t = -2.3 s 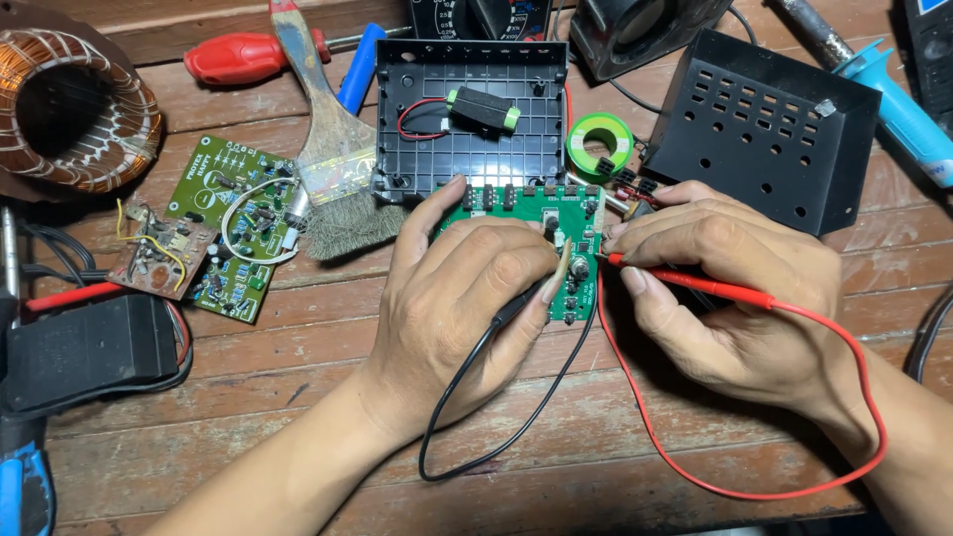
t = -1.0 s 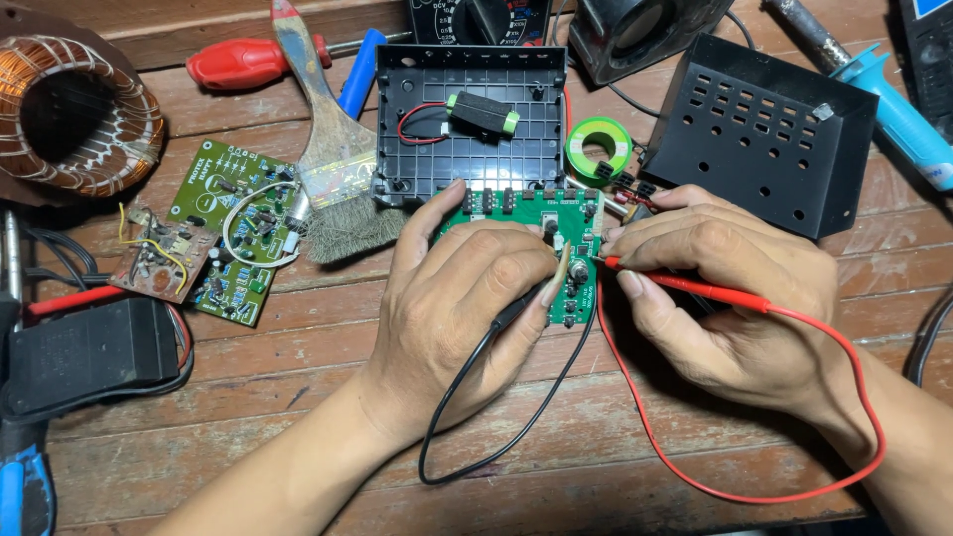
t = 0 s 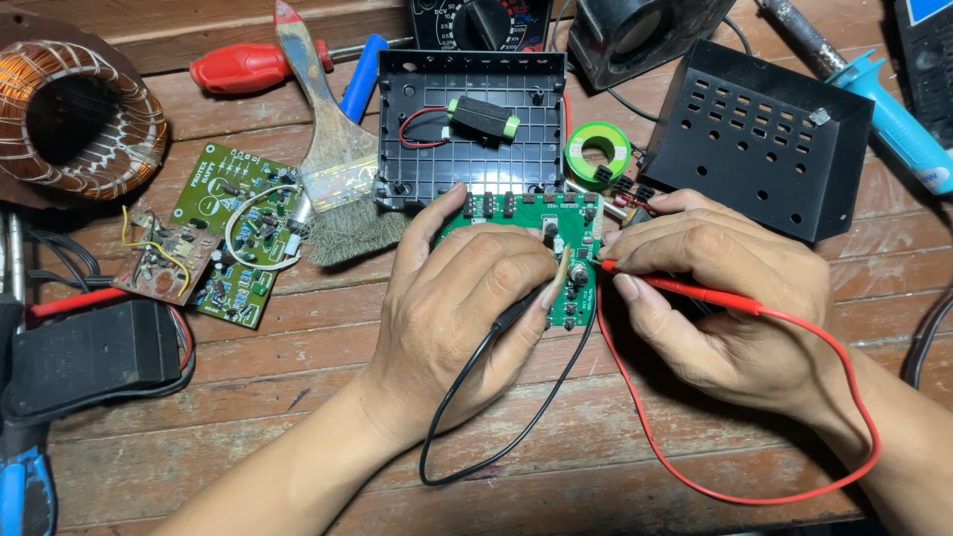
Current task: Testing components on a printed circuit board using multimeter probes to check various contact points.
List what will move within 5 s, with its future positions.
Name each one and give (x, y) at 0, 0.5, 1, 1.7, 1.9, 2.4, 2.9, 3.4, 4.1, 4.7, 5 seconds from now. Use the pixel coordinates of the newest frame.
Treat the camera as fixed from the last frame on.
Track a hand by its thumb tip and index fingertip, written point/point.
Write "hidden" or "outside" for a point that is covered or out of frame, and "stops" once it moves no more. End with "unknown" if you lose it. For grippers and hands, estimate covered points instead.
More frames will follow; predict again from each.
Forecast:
red multimeter probe: (686, 287) (686, 288) (689, 289) (698, 275) (696, 276) (694, 276) (694, 276) (694, 276) (758, 272) (706, 216) (708, 232)
black multimeter probe: (523, 304) (524, 304) (523, 304) (524, 304) (524, 304) (525, 304) (525, 304) (525, 304) (499, 293) (472, 276) (454, 258)
left hand: (549, 284)/(557, 273) (550, 285)/(556, 272) (549, 286)/(556, 272) (551, 284)/(554, 273) (550, 285)/(556, 272) (550, 285)/(555, 273) (551, 284)/(555, 273) (551, 285)/(555, 273) (536, 286)/(532, 268) (504, 271)/(505, 254) (490, 253)/(488, 235)
right hand: (624, 274)/(620, 273) (623, 275)/(623, 274) (628, 275)/(625, 273) (632, 257)/(633, 255) (630, 259)/(630, 257) (628, 260)/(625, 254) (628, 260)/(626, 256) (628, 261)/(628, 259) (691, 241)/(668, 217) (631, 208)/(628, 181) (612, 253)/(637, 199)

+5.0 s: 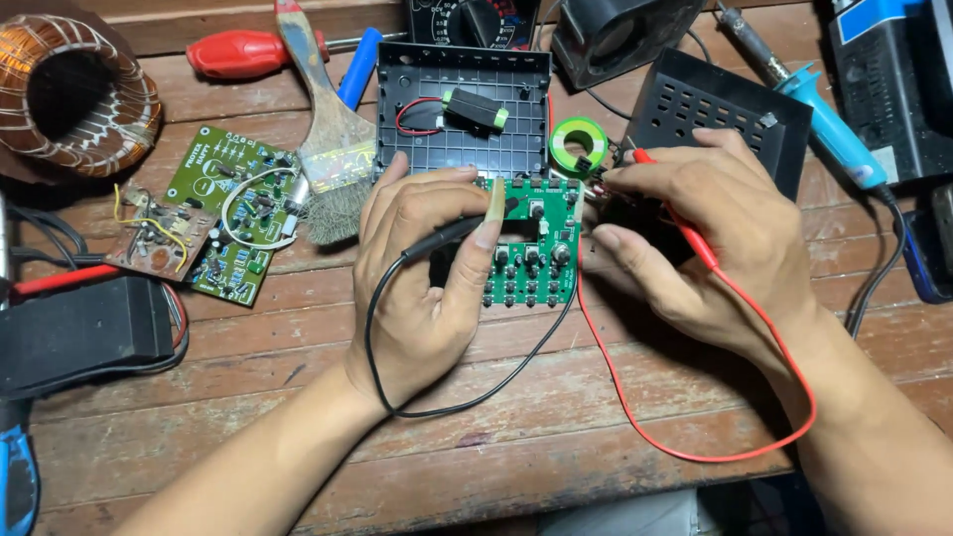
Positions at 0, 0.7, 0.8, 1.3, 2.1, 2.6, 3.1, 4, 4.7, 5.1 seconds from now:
red multimeter probe: (676, 213) (624, 215) (625, 215) (636, 217) (647, 208) (646, 208) (645, 208) (644, 209) (693, 202) (666, 240)
black multimeter probe: (454, 232) (439, 218) (440, 219) (443, 226) (454, 230) (472, 249) (486, 256) (504, 269) stops
left hand: (487, 227)/(485, 212) (477, 218)/(472, 194) (478, 218)/(476, 195) (481, 222)/(478, 201) (491, 228)/(487, 206) (507, 244)/(506, 224) (521, 245)/(518, 230) (534, 260)/(533, 245) stops
right hand: (594, 233)/(615, 184) (547, 294)/(581, 170) (548, 296)/(583, 172) (559, 289)/(594, 182) (578, 267)/(593, 178) (576, 264)/(591, 181) (576, 265)/(588, 179) (573, 264)/(591, 176) (672, 205)/(659, 147) (627, 234)/(615, 225)

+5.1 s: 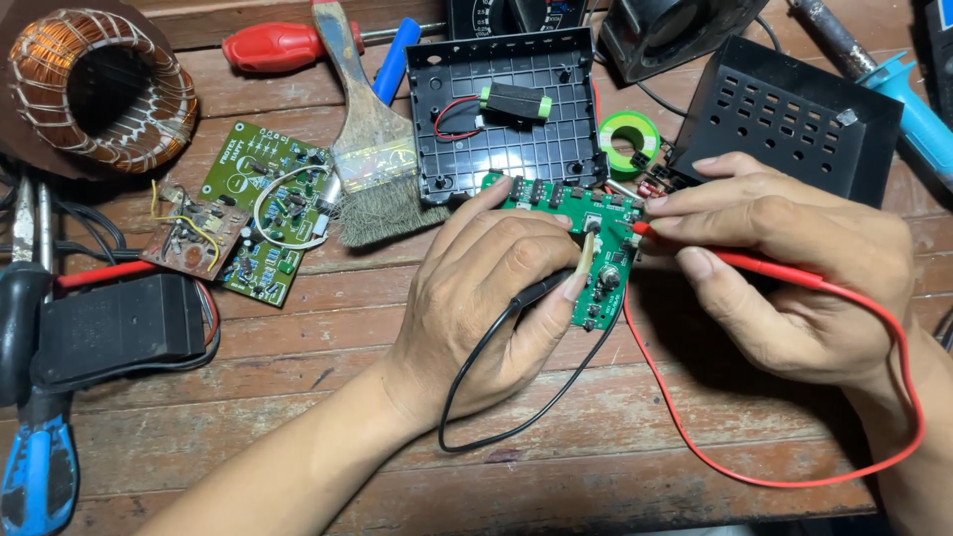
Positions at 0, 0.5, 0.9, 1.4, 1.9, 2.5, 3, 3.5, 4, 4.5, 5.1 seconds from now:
red multimeter probe: (730, 256) (714, 268) (717, 267) (715, 272) (708, 272) (709, 273) (706, 274) (721, 269) (725, 208) (664, 221) (696, 223)
black multimeter probe: (546, 286) (550, 286) (550, 293) (552, 293) (551, 294) (551, 294) (553, 293) (547, 291) (439, 227) (434, 225) (402, 213)
left hand: (574, 278)/(577, 262) (573, 278)/(580, 262) (575, 277)/(581, 261) (576, 279)/(582, 262) (578, 277)/(582, 263) (580, 277)/(584, 262) (582, 276)/(584, 262) (576, 279)/(579, 263) (479, 226)/(473, 197) (466, 221)/(466, 190) (425, 210)/(421, 175)
right hand: (685, 248)/(670, 236) (670, 261)/(653, 258) (670, 261)/(656, 263) (670, 265)/(650, 266) (662, 268)/(642, 263) (661, 269)/(643, 267) (663, 269)/(645, 266) (681, 260)/(663, 262) (646, 279)/(665, 188) (584, 294)/(614, 198) (606, 283)/(640, 212)

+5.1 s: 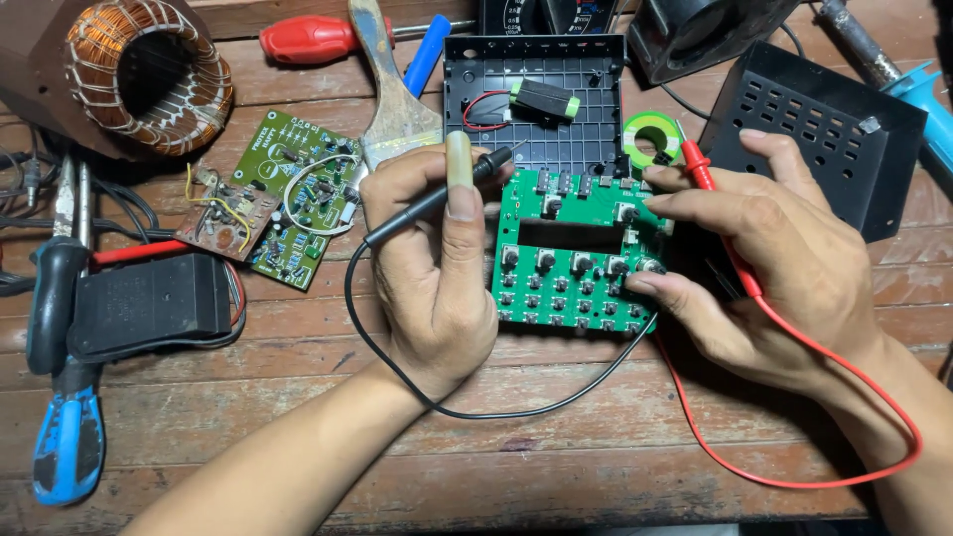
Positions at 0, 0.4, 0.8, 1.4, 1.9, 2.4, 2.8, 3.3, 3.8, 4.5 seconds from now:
green circuit board with knobs and slot: (581, 250) (600, 227) (608, 232) (611, 217) (630, 224) (602, 201) stops
red multimeter probe: (721, 220) (761, 197) (779, 205) (780, 190) (794, 192) (788, 179) (773, 181) stops
black multimeter probe: (436, 199) (426, 196) (452, 230) (472, 244) (495, 239) (465, 232) (469, 233) (474, 238) (463, 250) (483, 244)
left hand: (461, 197)/(455, 164) (450, 193)/(442, 150) (482, 195)/(495, 156) (523, 204)/(512, 150) (557, 218)/(543, 172) (519, 188)/(527, 193) (523, 192)/(531, 194) (530, 201)/(527, 202) (500, 197)/(539, 201) (535, 210)/(539, 204)
right hand: (628, 278)/(666, 208) (655, 250)/(708, 185) (666, 259)/(714, 187) (668, 238)/(724, 172) (674, 250)/(734, 166) (660, 322)/(733, 145) (647, 308)/(723, 152) (648, 303)/(715, 154) (650, 300)/(711, 154) (653, 296)/(715, 155)

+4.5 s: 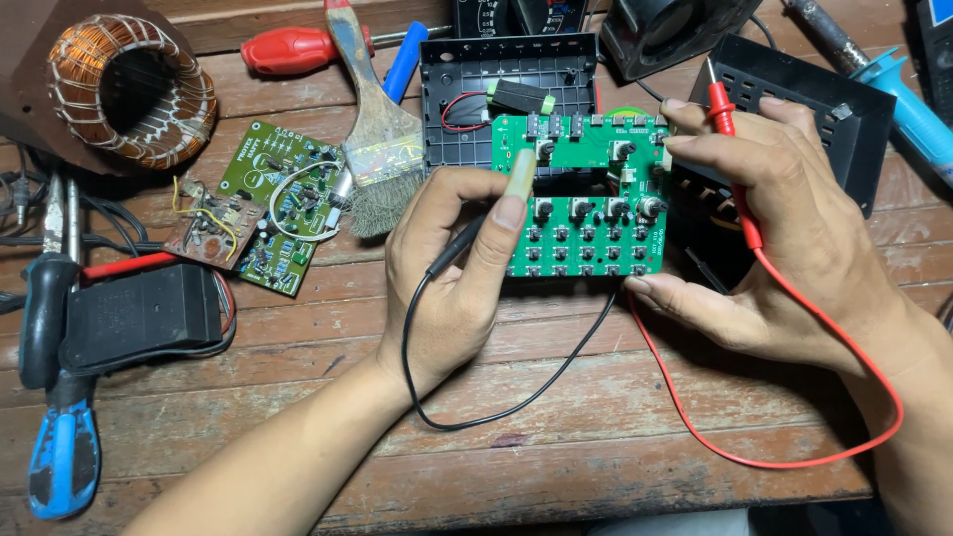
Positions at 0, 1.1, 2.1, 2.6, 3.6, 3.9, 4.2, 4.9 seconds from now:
green circuit board with knobs and slot: (581, 197) (614, 221) (596, 177) (641, 161) (591, 199) stops
red multimeter probe: (736, 168) (726, 236) (771, 122) (846, 110) (715, 158) (713, 156) (714, 154) (753, 228)
black multimeter probe: (462, 241) (529, 271) (476, 221) (487, 219) (431, 203) (441, 203) (465, 208) (477, 215)
left hand: (510, 206)/(516, 201) (589, 296)/(591, 224) (500, 189)/(562, 162) (517, 223)/(512, 155) (457, 185)/(471, 154) (473, 187)/(486, 163) (499, 206)/(494, 177) (510, 210)/(504, 190)
right hand: (634, 287)/(684, 145) (581, 331)/(659, 250) (635, 285)/(718, 99) (670, 268)/(781, 89) (639, 290)/(665, 146) (634, 291)/(661, 148) (635, 295)/(662, 147) (705, 213)/(674, 177)

